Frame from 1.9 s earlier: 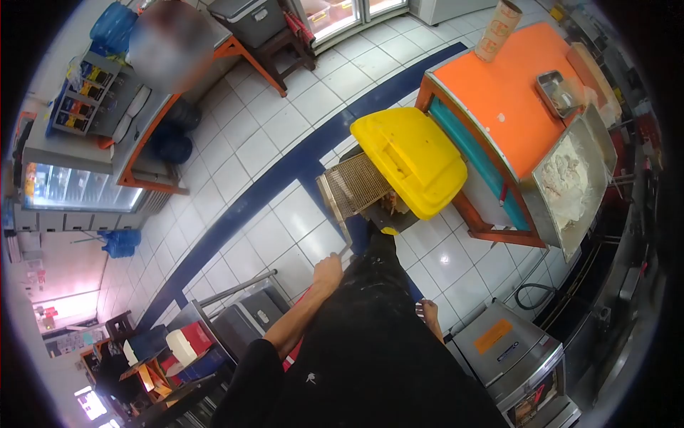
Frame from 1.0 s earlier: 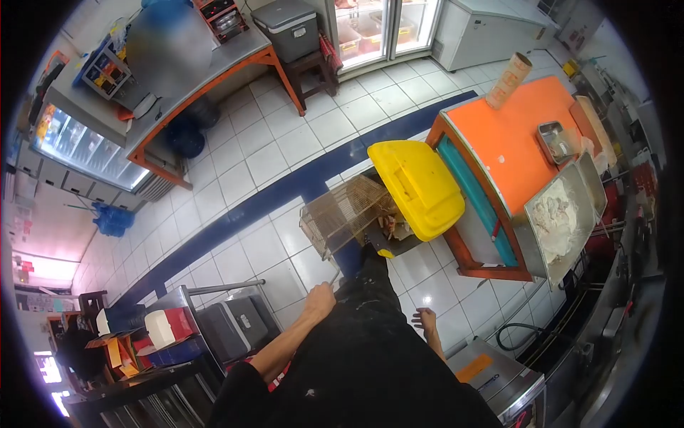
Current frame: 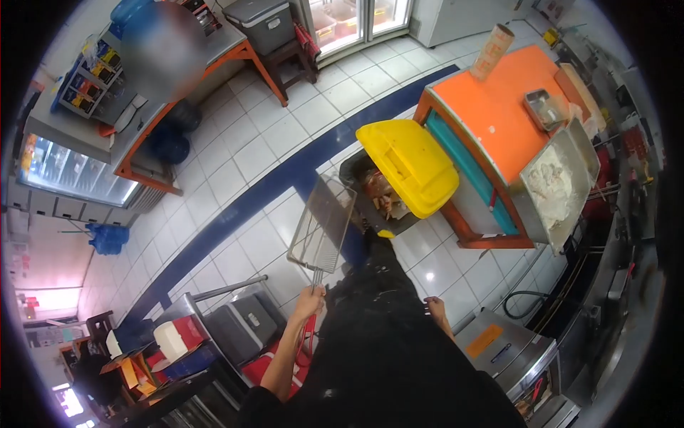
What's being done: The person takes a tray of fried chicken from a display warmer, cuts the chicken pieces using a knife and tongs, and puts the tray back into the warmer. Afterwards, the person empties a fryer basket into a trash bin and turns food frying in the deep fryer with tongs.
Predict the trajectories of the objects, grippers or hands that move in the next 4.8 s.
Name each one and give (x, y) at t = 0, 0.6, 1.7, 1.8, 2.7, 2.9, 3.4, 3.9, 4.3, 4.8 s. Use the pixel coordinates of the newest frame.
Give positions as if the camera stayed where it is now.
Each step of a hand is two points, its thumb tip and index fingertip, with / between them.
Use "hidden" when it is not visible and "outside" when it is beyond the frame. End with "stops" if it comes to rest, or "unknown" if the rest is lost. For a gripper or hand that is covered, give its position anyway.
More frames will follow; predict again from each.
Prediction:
empty wire fryer basket with red handle: (323, 227) (333, 231) (570, 397) (567, 401) (559, 402) stops
red-handled fryer basket of chicken: hidden hidden (557, 424) (557, 424) (544, 424) (539, 426) (543, 417) (539, 401) stops
left hand: (322, 285)/(324, 295) (353, 343)/(350, 353) (584, 398)/(579, 397) (584, 400)/(581, 399) (585, 405)/(582, 408) (578, 398)/(573, 401) (580, 358)/(573, 360) (548, 278)/(544, 278) (572, 258)/(569, 256) (631, 278)/(630, 277)
right hand: (427, 298)/(424, 299) (450, 305)/(447, 304) (423, 382)/(422, 379) (434, 382)/(432, 379) (533, 404)/(532, 399) (531, 405)/(528, 402) (532, 398)/(529, 396) (508, 410)/(509, 403) (511, 357)/(511, 352) (549, 344)/(547, 341)

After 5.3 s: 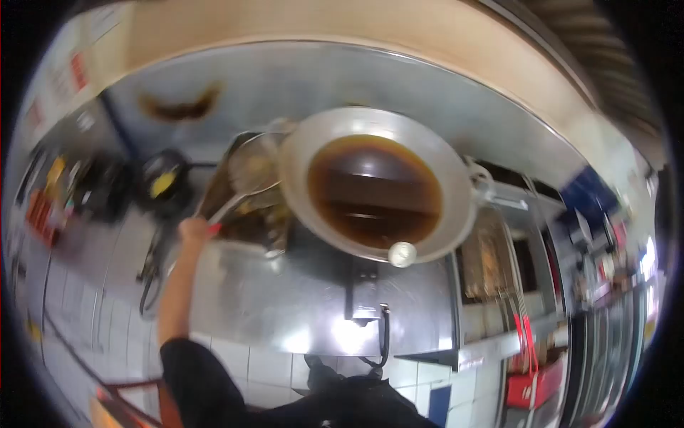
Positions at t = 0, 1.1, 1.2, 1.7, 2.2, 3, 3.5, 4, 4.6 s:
metal tongs with red grips: (221, 217) (561, 277) (562, 278) (518, 263) (520, 253) (523, 273) (522, 269) (532, 274) (529, 276)
left hand: (216, 232)/(202, 226) (556, 306)/(551, 290) (558, 294)/(556, 277) (518, 261)/(515, 254) (520, 254)/(516, 244) (524, 275)/(519, 263) (523, 269)/(517, 258) (533, 277)/(528, 265) (530, 277)/(526, 267)
right hand: (426, 400)/(421, 402) (522, 328)/(518, 334) (518, 330)/(513, 335) (517, 333)/(513, 337) (519, 333)/(517, 336) (521, 337)/(517, 338) (527, 335)/(522, 336) (521, 337)/(517, 338) (522, 337)/(518, 339)

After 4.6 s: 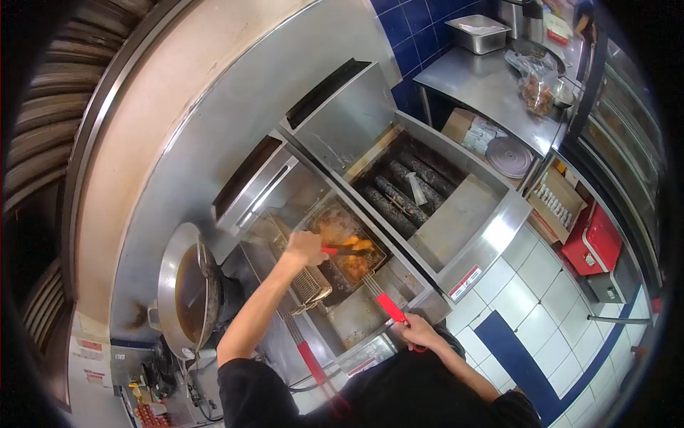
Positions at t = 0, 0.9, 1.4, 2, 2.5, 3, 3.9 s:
metal tongs with red grips: (336, 251) (321, 247) (314, 245) (330, 235) (323, 231) (321, 225) (302, 232)
left hand: (329, 259)/(318, 249) (343, 241)/(333, 233) (310, 247)/(296, 244) (325, 242)/(318, 238) (311, 238)/(308, 233) (312, 229)/(306, 224) (299, 238)/(288, 236)

